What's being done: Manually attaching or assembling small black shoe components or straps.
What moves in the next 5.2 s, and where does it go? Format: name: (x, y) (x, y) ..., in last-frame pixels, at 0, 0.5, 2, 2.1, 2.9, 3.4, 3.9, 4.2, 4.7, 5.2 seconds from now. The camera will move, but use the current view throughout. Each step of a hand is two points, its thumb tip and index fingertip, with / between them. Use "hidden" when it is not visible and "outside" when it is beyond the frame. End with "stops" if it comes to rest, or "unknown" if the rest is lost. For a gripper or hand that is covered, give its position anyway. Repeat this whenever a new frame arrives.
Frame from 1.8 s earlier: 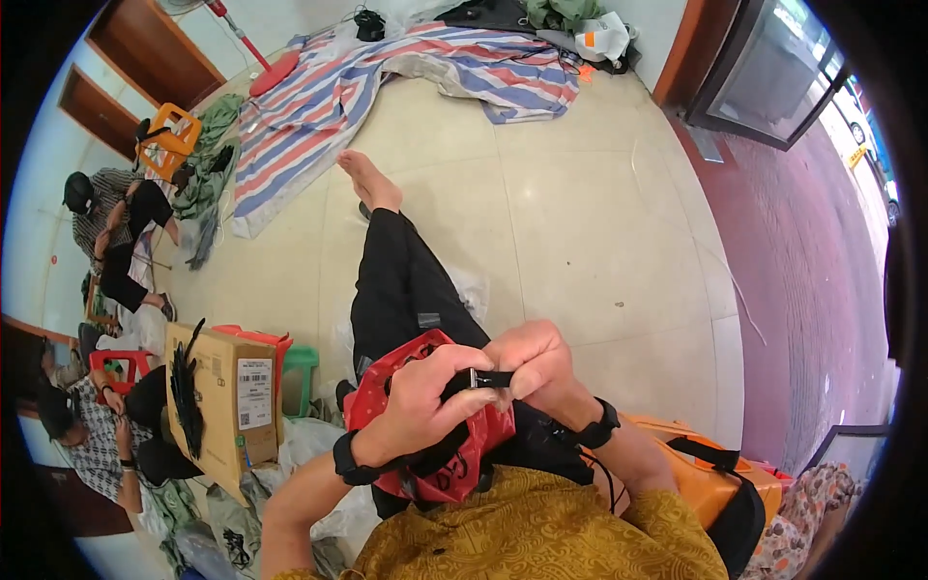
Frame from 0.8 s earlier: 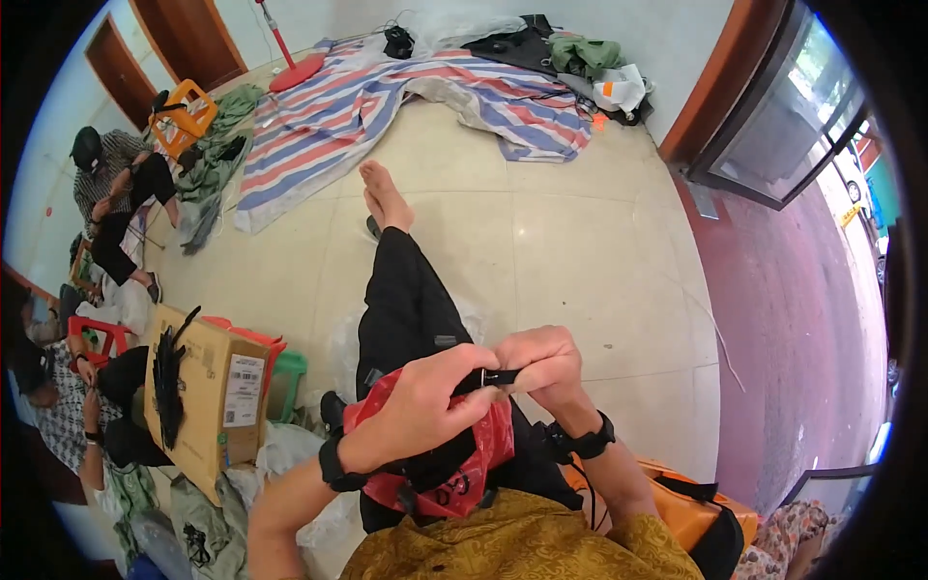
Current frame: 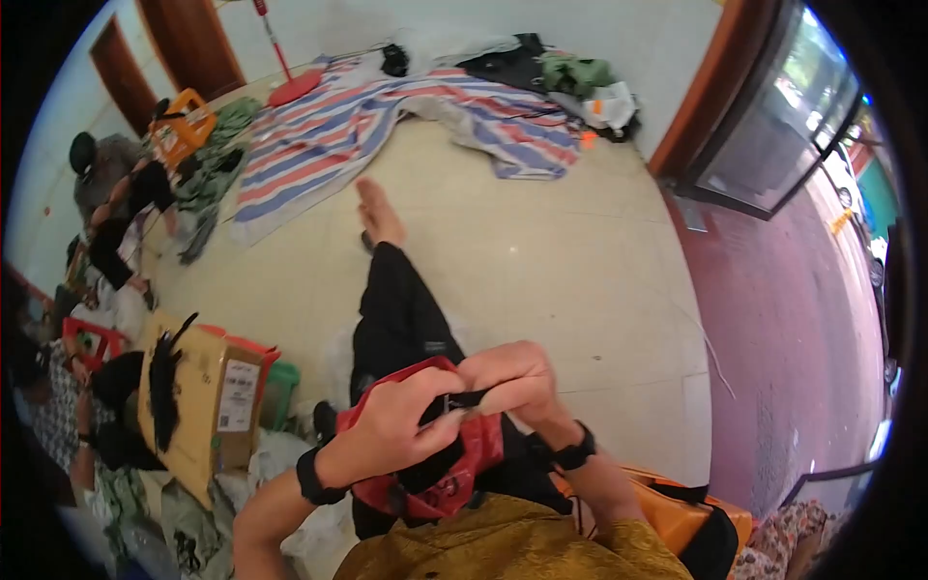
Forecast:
left hand: (457, 414)/(461, 383) (459, 420)/(463, 387) (452, 420)/(458, 390) (447, 416)/(455, 387) (444, 414)/(453, 389) (448, 414)/(452, 388) (447, 418)/(452, 390) (445, 417)/(449, 393) stops

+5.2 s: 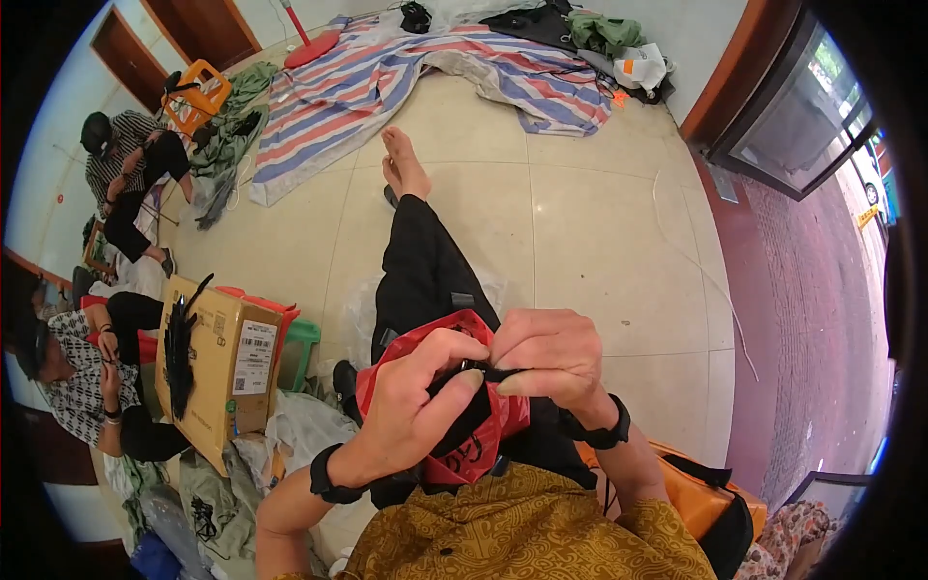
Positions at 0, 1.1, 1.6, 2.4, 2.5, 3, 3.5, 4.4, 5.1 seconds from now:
black strap with metal buckle: (490, 371) (475, 364) (466, 388) (440, 395) (437, 392) (452, 361) (448, 368) (458, 426) (468, 436)
left hand: (470, 378)/(477, 357) (463, 369)/(467, 350) (457, 390)/(460, 368) (442, 406)/(443, 379) (438, 400)/(439, 374) (455, 369)/(453, 336) (440, 371)/(445, 349) (443, 433)/(442, 421) (457, 437)/(456, 426)
right hand: (497, 388)/(506, 369) (486, 380)/(505, 370) (480, 395)/(485, 381) (452, 392)/(454, 378) (455, 395)/(455, 382) (470, 356)/(470, 345) (464, 360)/(459, 340) (484, 413)/(465, 412) (479, 437)/(488, 424)

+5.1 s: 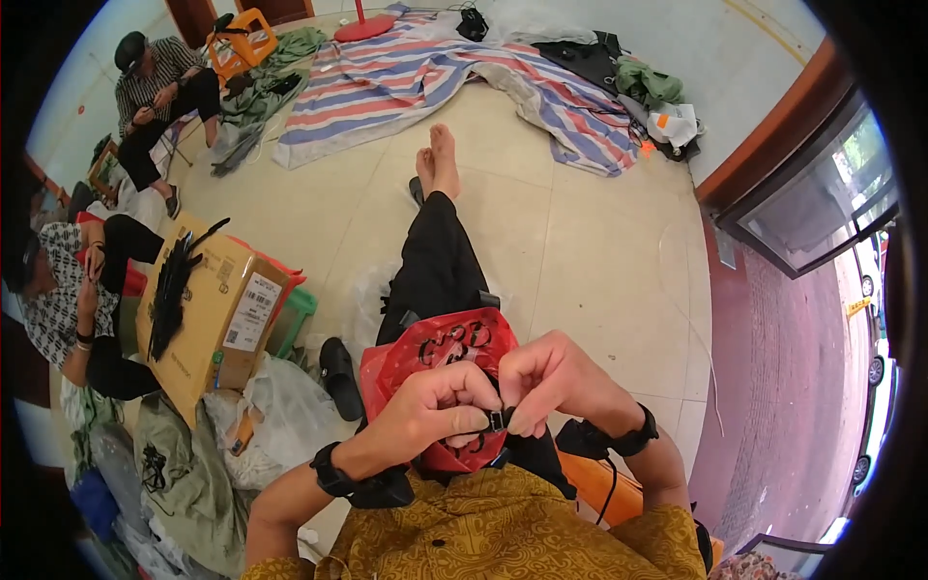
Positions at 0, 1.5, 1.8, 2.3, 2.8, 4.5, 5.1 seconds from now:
black strap with metal buckle: (497, 419) (493, 415) (493, 426) (493, 431) (494, 441) (494, 438) (495, 427)
left hand: (488, 418)/(485, 409) (483, 405)/(487, 400) (483, 424)/(488, 413) (482, 422)/(489, 415) (491, 436)/(496, 423) (472, 440)/(479, 431) (472, 425)/(478, 407)
right hand: (510, 420)/(519, 410) (499, 424)/(504, 401) (502, 436)/(506, 414) (506, 447)/(505, 418) (504, 448)/(505, 426) (500, 449)/(495, 420) (501, 446)/(496, 407)

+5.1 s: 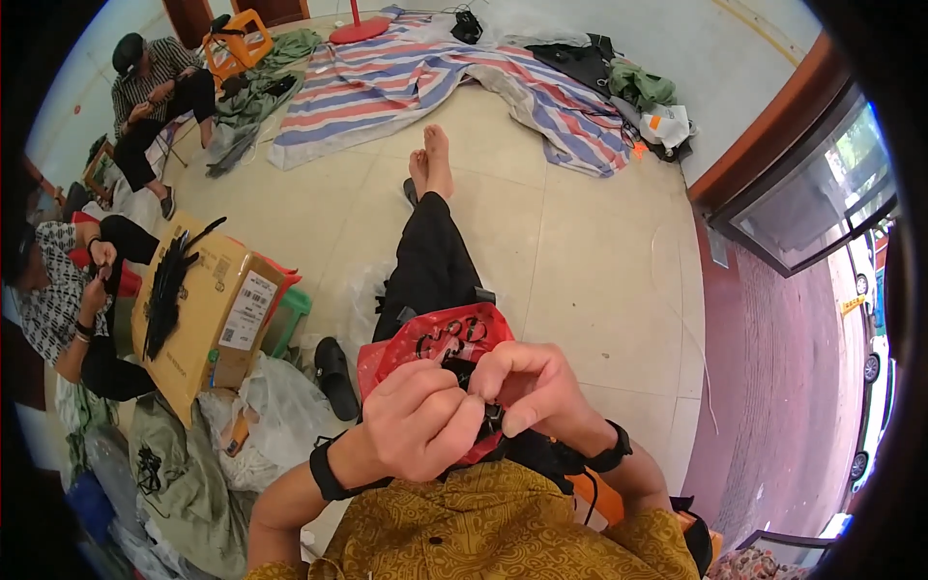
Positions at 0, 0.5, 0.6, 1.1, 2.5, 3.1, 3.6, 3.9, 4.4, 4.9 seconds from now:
black strap with metal buckle: (492, 416) (486, 398) (490, 403) (480, 400) hidden (553, 331) (487, 344) hidden hidden hidden
red plastic bag of straps: (438, 377) (438, 377) (438, 377) (438, 377) (438, 377) (442, 402) (416, 424) (412, 442) (424, 397) (426, 391)
left hand: (469, 415)/(475, 396) (461, 397)/(471, 385) (466, 402)/(470, 391) (452, 404)/(455, 396) (422, 420)/(422, 405) (389, 377)/(385, 340) (416, 150)/(398, 155) (422, 138)/(410, 154) (357, 352)/(356, 336) (381, 359)/(386, 342)
right hand: (498, 435)/(492, 397) (482, 422)/(484, 390) (480, 426)/(491, 394) (473, 420)/(484, 396) outside (553, 320)/(545, 320) (480, 327)/(478, 331) (462, 332)/(463, 334) (496, 286)/(493, 281) (448, 392)/(440, 388)

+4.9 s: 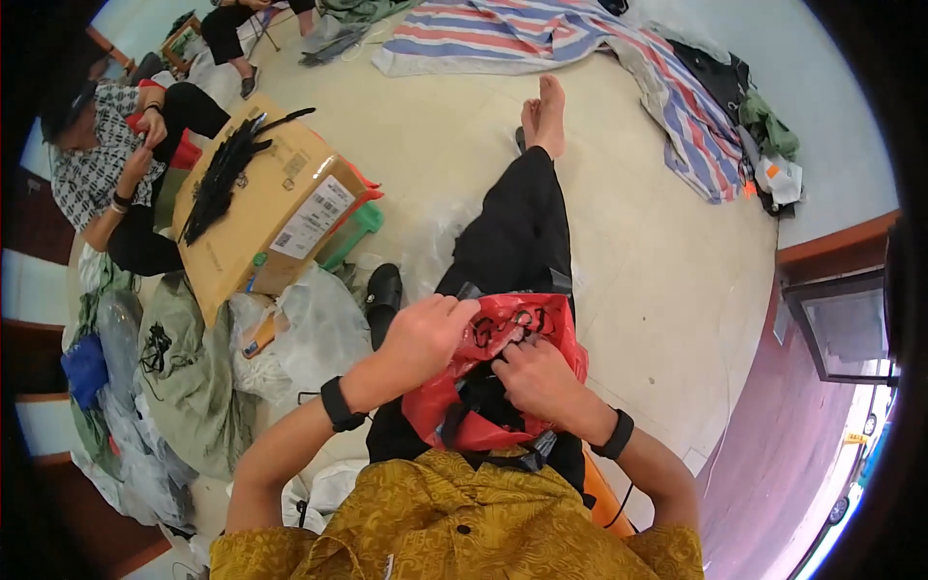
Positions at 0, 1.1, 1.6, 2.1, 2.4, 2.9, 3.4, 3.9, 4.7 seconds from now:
black strap: hidden (573, 344) (563, 335) (545, 352) (526, 360) (562, 362) (592, 334) (559, 339) (552, 328)
left hand: (459, 324)/(472, 308) (514, 349)/(522, 344) (520, 348)/(531, 332) (512, 360)/(518, 337) (518, 376)/(521, 350) (537, 353)/(555, 348) (294, 213)/(292, 208) (245, 192)/(245, 194) (252, 198)/(252, 193)
right hand: (512, 377)/(505, 370) (659, 343)/(654, 316) (541, 368)/(535, 341) (537, 357)/(546, 335) (537, 362)/(538, 333) (538, 377)/(553, 350) (595, 335)/(586, 319) (571, 337)/(557, 337) (545, 350)/(540, 338)

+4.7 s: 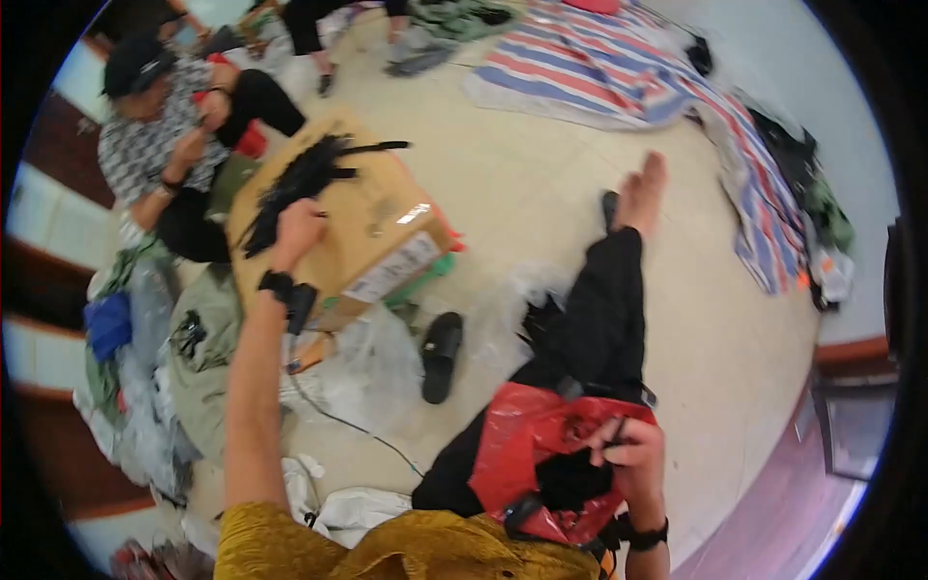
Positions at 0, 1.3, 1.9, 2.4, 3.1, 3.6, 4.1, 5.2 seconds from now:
black strap: (615, 436) (596, 468) (620, 482) (600, 479) hidden hidden hidden hidden
small metal buckle: hidden (367, 235) (618, 487) (595, 469) hidden hidden hidden hidden
left hand: (318, 221)/(317, 215) (357, 237)/(365, 235) (612, 479)/(619, 477) (599, 465)/(607, 464) (583, 413)/(588, 407) (570, 485)/(591, 467) (711, 216)/(702, 195) (666, 179)/(656, 161)
right hand: (604, 456)/(602, 444) (587, 478)/(580, 474) (625, 489)/(620, 471) (605, 484)/(603, 460) (589, 461)/(589, 438) (573, 481)/(569, 463) (570, 508)/(563, 501) (557, 509)/(556, 497)

